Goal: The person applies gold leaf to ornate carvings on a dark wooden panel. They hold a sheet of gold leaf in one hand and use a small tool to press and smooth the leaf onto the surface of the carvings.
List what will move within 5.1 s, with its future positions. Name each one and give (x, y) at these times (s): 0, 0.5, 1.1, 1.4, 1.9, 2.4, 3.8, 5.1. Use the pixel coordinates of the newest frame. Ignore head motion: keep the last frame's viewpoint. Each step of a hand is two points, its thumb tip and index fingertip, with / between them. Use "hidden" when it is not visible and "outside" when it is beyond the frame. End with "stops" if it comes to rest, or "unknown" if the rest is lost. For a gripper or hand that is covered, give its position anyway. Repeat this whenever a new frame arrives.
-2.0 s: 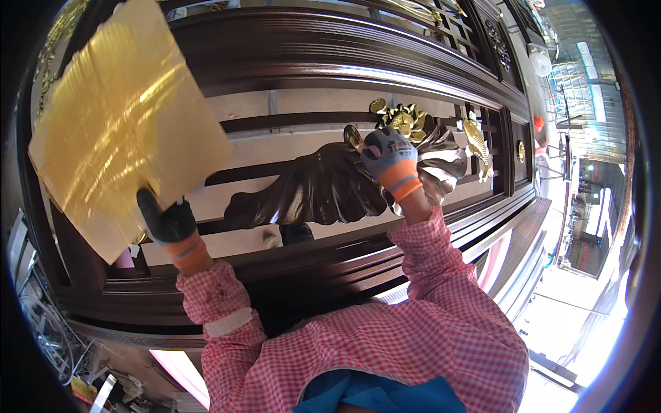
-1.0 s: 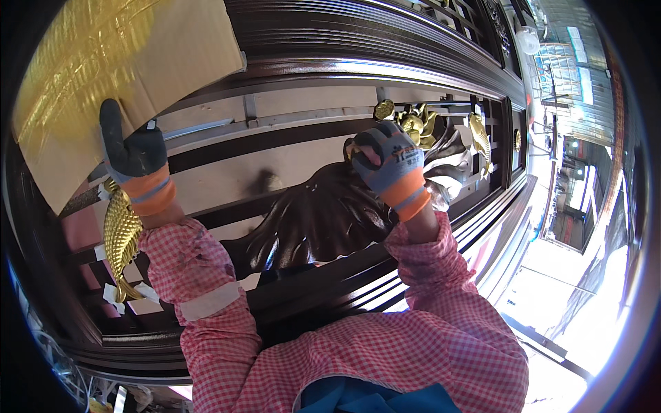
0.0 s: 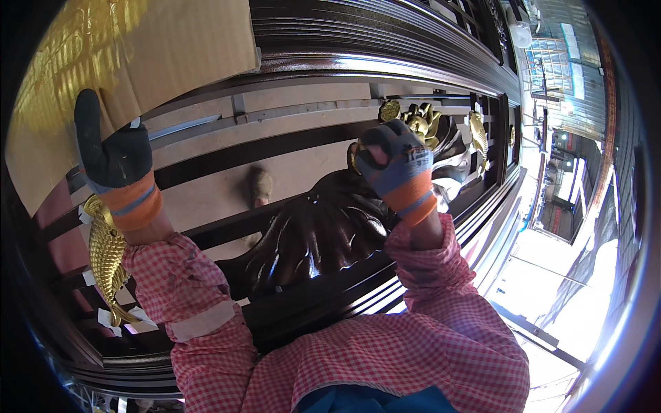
gold-coated cardboard sheet: (116, 54) (116, 60) (112, 67) (111, 62) (98, 48) (96, 45) (115, 56) (121, 61)
small pink sponge applicator: (375, 154) (380, 161) (378, 183) (390, 186) (377, 165) (379, 177) (374, 159) (365, 186)
left hand: (123, 108)/(91, 93) (115, 105)/(97, 96) (118, 109)/(87, 97) (121, 109)/(109, 129) (116, 113)/(87, 109) (108, 118)/(82, 112) (118, 116)/(79, 111) (116, 117)/(80, 110)
right hand: (359, 155)/(370, 143) (363, 159)/(370, 146) (366, 184)/(367, 168) (374, 189)/(381, 171) (372, 169)/(376, 155) (367, 175)/(373, 161) (367, 162)/(369, 148) (357, 187)/(359, 170)

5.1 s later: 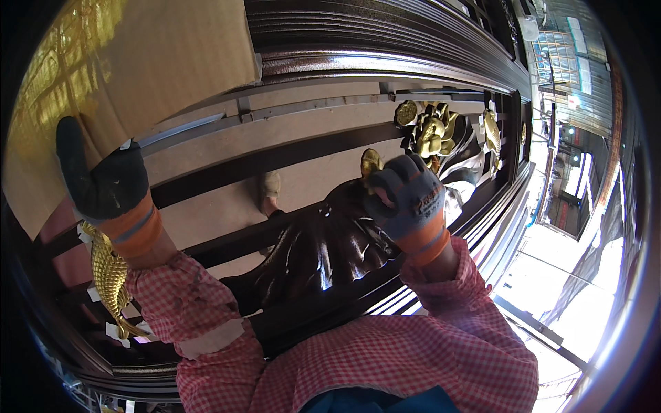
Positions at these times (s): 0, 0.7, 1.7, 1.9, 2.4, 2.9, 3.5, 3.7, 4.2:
gold-coated cardboard sheet: (112, 67) (109, 65) (98, 58) (95, 27) (104, 28) (145, 329) (188, 400) outside outside
small pink sponge applicator: (380, 194) (398, 187) (382, 192) (395, 193) (430, 197) (459, 321) (472, 354) (484, 349) (494, 308)
left hand: (111, 127)/(71, 123) (102, 133)/(71, 118) (104, 136)/(79, 114) (128, 131)/(110, 102) (155, 175)/(142, 135) (225, 347)/(209, 354) (255, 390)/(229, 392) (265, 397)/(260, 412) (291, 396)/(279, 403)
right hand: (371, 195)/(374, 177) (386, 190)/(388, 173) (370, 198)/(377, 179) (375, 199)/(389, 186) (432, 203)/(427, 191) (472, 323)/(462, 309) (484, 353)/(479, 347) (495, 348)/(492, 342) (477, 316)/(493, 309)

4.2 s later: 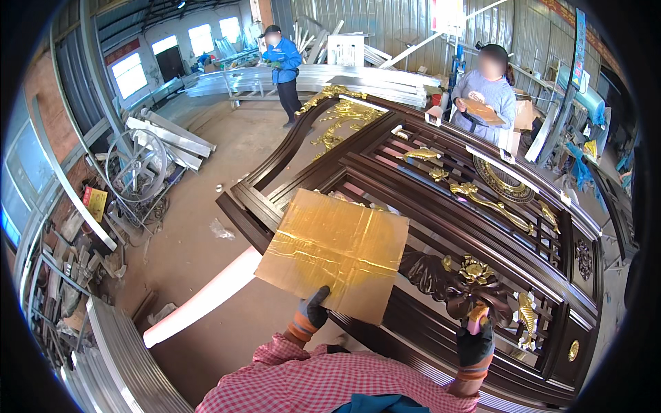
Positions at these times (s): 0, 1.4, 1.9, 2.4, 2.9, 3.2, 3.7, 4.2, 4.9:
gold-coated cardboard sheet: (336, 254) (335, 235) (332, 239) (338, 240) (347, 239) (349, 237) (356, 237) stops
small pink sponge applicator: (477, 318) (473, 309) (474, 309) (480, 313) (486, 314) (488, 314) (493, 318) (490, 319) (487, 313)
left hand: (330, 297)/(328, 286) (324, 278)/(327, 267) (322, 275)/(325, 266) (327, 278)/(329, 267) (335, 284)/(338, 268) (340, 283)/(340, 267) (347, 283)/(346, 265) (341, 273)/(341, 262) (341, 275)/(344, 269)
right hand: (465, 327)/(476, 313) (477, 315)/(471, 307) (483, 312)/(477, 303) (479, 319)/(477, 310) (490, 320)/(485, 311) (471, 324)/(484, 310) (473, 328)/(490, 316) (487, 324)/(487, 316) (490, 318)/(488, 308)

